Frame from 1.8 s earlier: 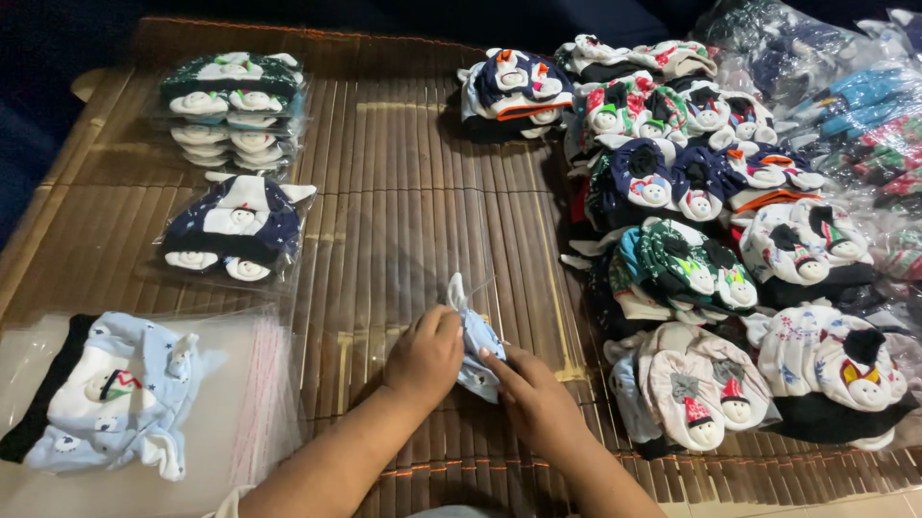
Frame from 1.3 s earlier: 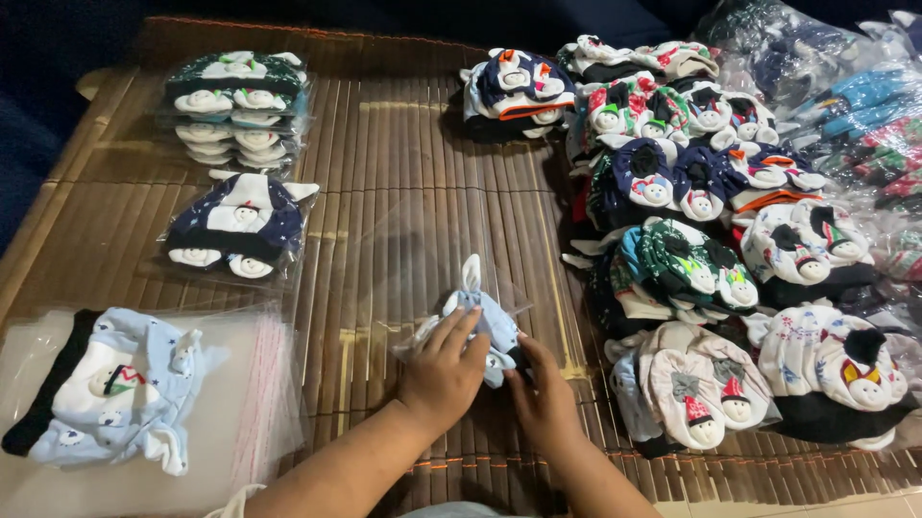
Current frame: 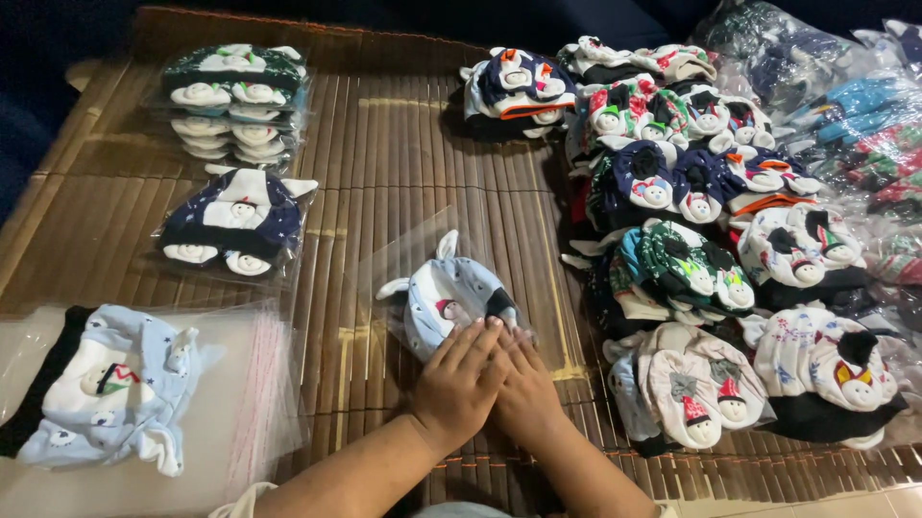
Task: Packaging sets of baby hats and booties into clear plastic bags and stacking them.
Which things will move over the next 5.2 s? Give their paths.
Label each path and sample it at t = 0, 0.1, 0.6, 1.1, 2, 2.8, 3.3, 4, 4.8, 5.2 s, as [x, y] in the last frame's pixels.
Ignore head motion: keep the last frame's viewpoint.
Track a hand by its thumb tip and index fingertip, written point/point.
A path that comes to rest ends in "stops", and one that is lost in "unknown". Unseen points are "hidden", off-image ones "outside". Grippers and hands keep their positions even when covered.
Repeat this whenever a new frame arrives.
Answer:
light blue baby hat and booties set: [454, 305] [453, 303] [433, 283] [454, 300] [438, 280] [427, 269] [428, 268] [423, 269] [430, 274] [435, 274]
clear plastic bag: [444, 292] [443, 291] [429, 284] [451, 300] [437, 287] [430, 279] [429, 279] [423, 282] [432, 290] [435, 293]
left hand: [504, 365]/[500, 348] [508, 373]/[507, 354] [491, 352]/[493, 331] [505, 380]/[510, 353] [490, 372]/[495, 345] [448, 353]/[420, 303] [448, 350]/[423, 302] [384, 292]/[354, 274] [387, 307]/[365, 283] [395, 317]/[374, 285]
right hand: [480, 382]/[477, 355] [473, 375]/[473, 330] [435, 338]/[426, 303] [454, 368]/[452, 329] [427, 329]/[429, 292] [438, 358]/[445, 306] [434, 359]/[436, 307] [473, 278]/[486, 275] [484, 310]/[489, 285] [486, 316]/[495, 290]

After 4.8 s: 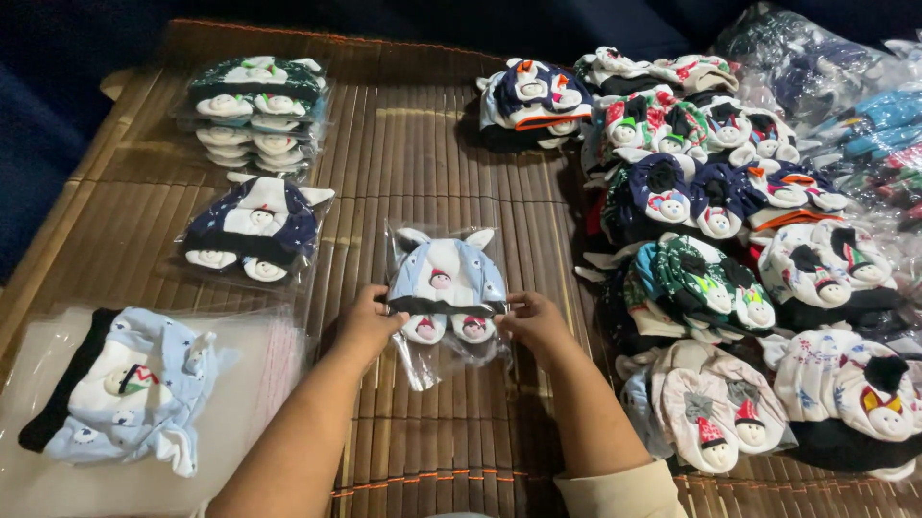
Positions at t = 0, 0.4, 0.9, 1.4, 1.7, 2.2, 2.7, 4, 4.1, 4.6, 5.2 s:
clear plastic bag: [448, 301] [451, 303] [456, 320] [453, 326] [454, 324] [454, 323] [452, 316] [455, 323] stops
left hand: [403, 317]/[382, 292] [411, 327]/[391, 294] [434, 286]/[419, 245] [452, 291]/[442, 248] [452, 291]/[443, 249] [415, 333]/[419, 282] [414, 332]/[415, 293] [414, 358]/[412, 296] [412, 363]/[408, 292] [453, 290]/[441, 247] [454, 296]/[438, 253]
right hand: [499, 322]/[506, 297] [502, 328]/[511, 302] [497, 280]/[512, 261] [461, 289]/[467, 255] [460, 290]/[466, 256] [499, 350]/[497, 294] [494, 343]/[497, 300] [505, 363]/[498, 299] [509, 372]/[502, 299] [459, 290]/[466, 255] [460, 296]/[467, 259]

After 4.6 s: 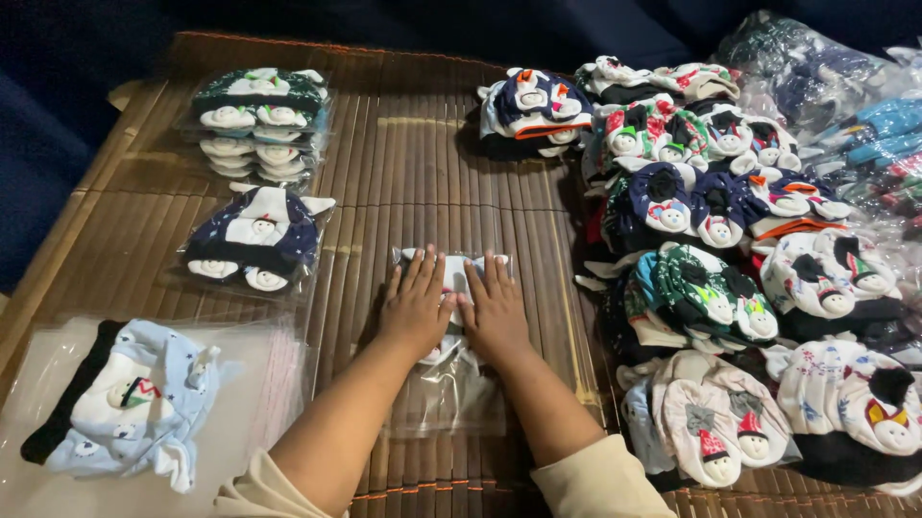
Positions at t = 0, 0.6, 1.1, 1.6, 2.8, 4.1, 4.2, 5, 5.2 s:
light blue baby hat and booties set: [452, 304] [454, 307] [453, 305] [452, 307] [456, 310] [460, 314] [461, 315] [462, 325] [462, 327]
left hand: [453, 298]/[441, 256] [454, 304]/[438, 261] [396, 330]/[382, 330] [384, 358]/[384, 361] [386, 353]/[388, 349] [397, 362]/[394, 358] [397, 357]/[395, 354] [403, 322]/[394, 331] [396, 328]/[390, 331]
right hand: [459, 298]/[466, 263] [460, 304]/[467, 267] [520, 331]/[528, 324] [518, 361]/[520, 362] [527, 360]/[527, 357] [524, 366]/[529, 369] [534, 356]/[533, 363] [521, 331]/[529, 335] [524, 334]/[531, 335]

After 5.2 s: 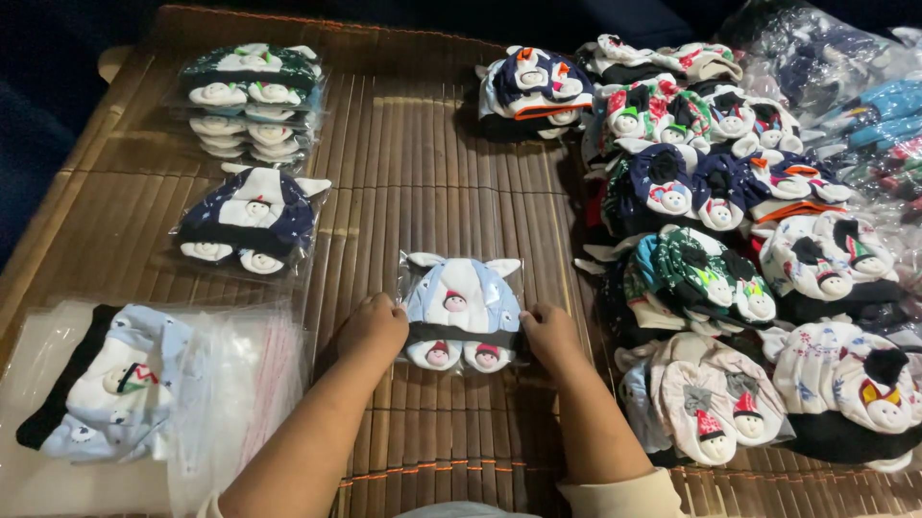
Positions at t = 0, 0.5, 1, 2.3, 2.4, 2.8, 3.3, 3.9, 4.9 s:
left hand: [395, 310]/[389, 314] [458, 294]/[457, 252] [460, 300]/[457, 258] [457, 294]/[455, 262] [456, 296]/[454, 261] [428, 275]/[424, 243] [382, 326]/[381, 349] [403, 327]/[437, 341] [403, 333]/[413, 310]
right hand: [523, 316]/[529, 318] [470, 290]/[477, 262] [467, 298]/[471, 263] [466, 292]/[469, 268] [465, 291]/[470, 266] [481, 283]/[485, 256] [454, 398]/[446, 325] [468, 385]/[463, 332] [547, 330]/[498, 326]

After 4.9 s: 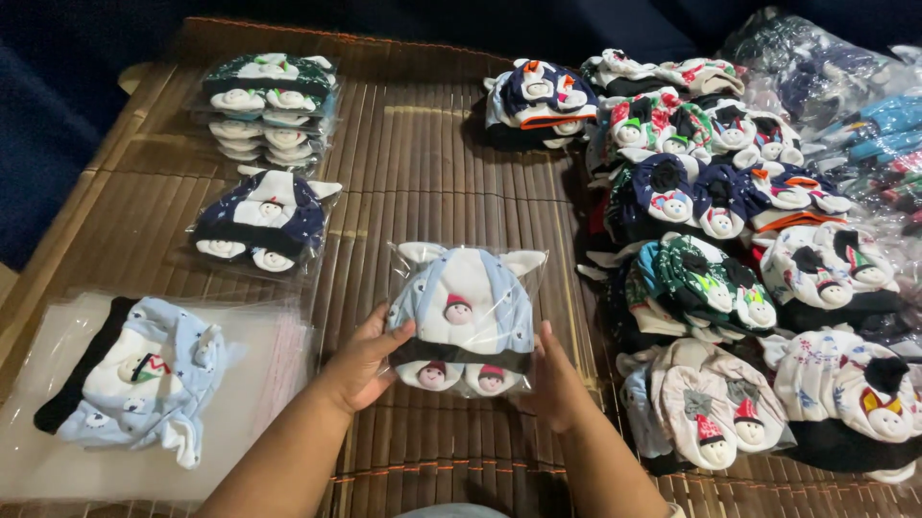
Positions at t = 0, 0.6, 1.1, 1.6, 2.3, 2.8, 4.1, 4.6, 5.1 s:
light blue baby hat and booties set: [461, 317] [466, 318] [415, 259] [275, 226] [269, 226] [234, 206] stops
clear plastic bag: [461, 318] [466, 319] [415, 259] [275, 228] [269, 227] [234, 207] stops
pale pink bootie with grey bow: [703, 422] [703, 422] [703, 422] [703, 422] [703, 422] [703, 422] [703, 422] [692, 416] [680, 407]
pale pink bootie with grey bow: [745, 404] [745, 404] [745, 404] [745, 404] [745, 404] [745, 404] [749, 407] [732, 379] [742, 401]
left hand: [408, 328]/[418, 307] [410, 338]/[411, 307] [356, 265]/[352, 235] [220, 226]/[216, 214] [273, 288]/[294, 239] [253, 259]/[269, 214] [636, 399]/[638, 388] [657, 400]/[641, 366] [665, 393]/[650, 362]
right hand: [549, 329]/[501, 326] [522, 345]/[531, 310] [519, 336]/[527, 309] [504, 345]/[511, 319] [506, 347]/[505, 328] [506, 344]/[504, 329] [753, 381]/[781, 367] [741, 396]/[753, 375] [757, 434]/[775, 389]

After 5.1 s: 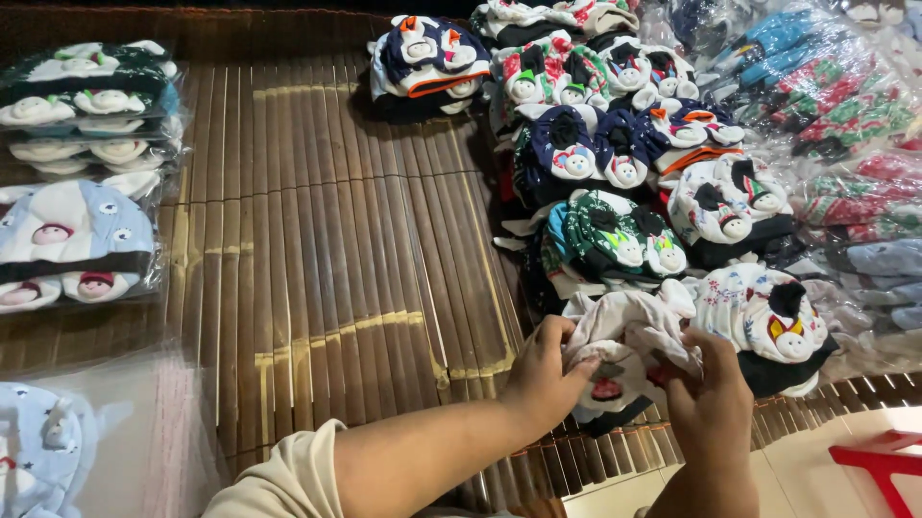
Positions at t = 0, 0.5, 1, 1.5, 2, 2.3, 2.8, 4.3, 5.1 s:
pale pink baby hat with grey brim: [622, 334] [434, 304] [363, 288] [368, 304] [373, 306] [373, 306] [376, 307] [377, 288] [384, 290]
pale pink bootie with grey bow: [605, 374] [405, 343] [344, 318] [305, 317] [284, 297] stops
pale pink bootie with grey bow: [666, 351] [472, 334] [391, 308] [413, 314] [466, 272] [453, 277] [452, 278] [423, 310] [415, 328]
left hand: [590, 363]/[572, 334] [394, 309]/[378, 298] [371, 331]/[342, 284] [322, 330]/[304, 292] [329, 330]/[306, 294] [365, 341]/[343, 295] [366, 354]/[369, 319] [382, 297]/[383, 282] [380, 325]/[393, 296]
right hand: [678, 385]/[689, 340] [478, 332]/[492, 306] [375, 349]/[376, 295] [409, 336]/[400, 309] [473, 305]/[464, 264] [448, 327]/[436, 292] [448, 325]/[438, 291] [419, 339]/[402, 310] [439, 328]/[423, 309]

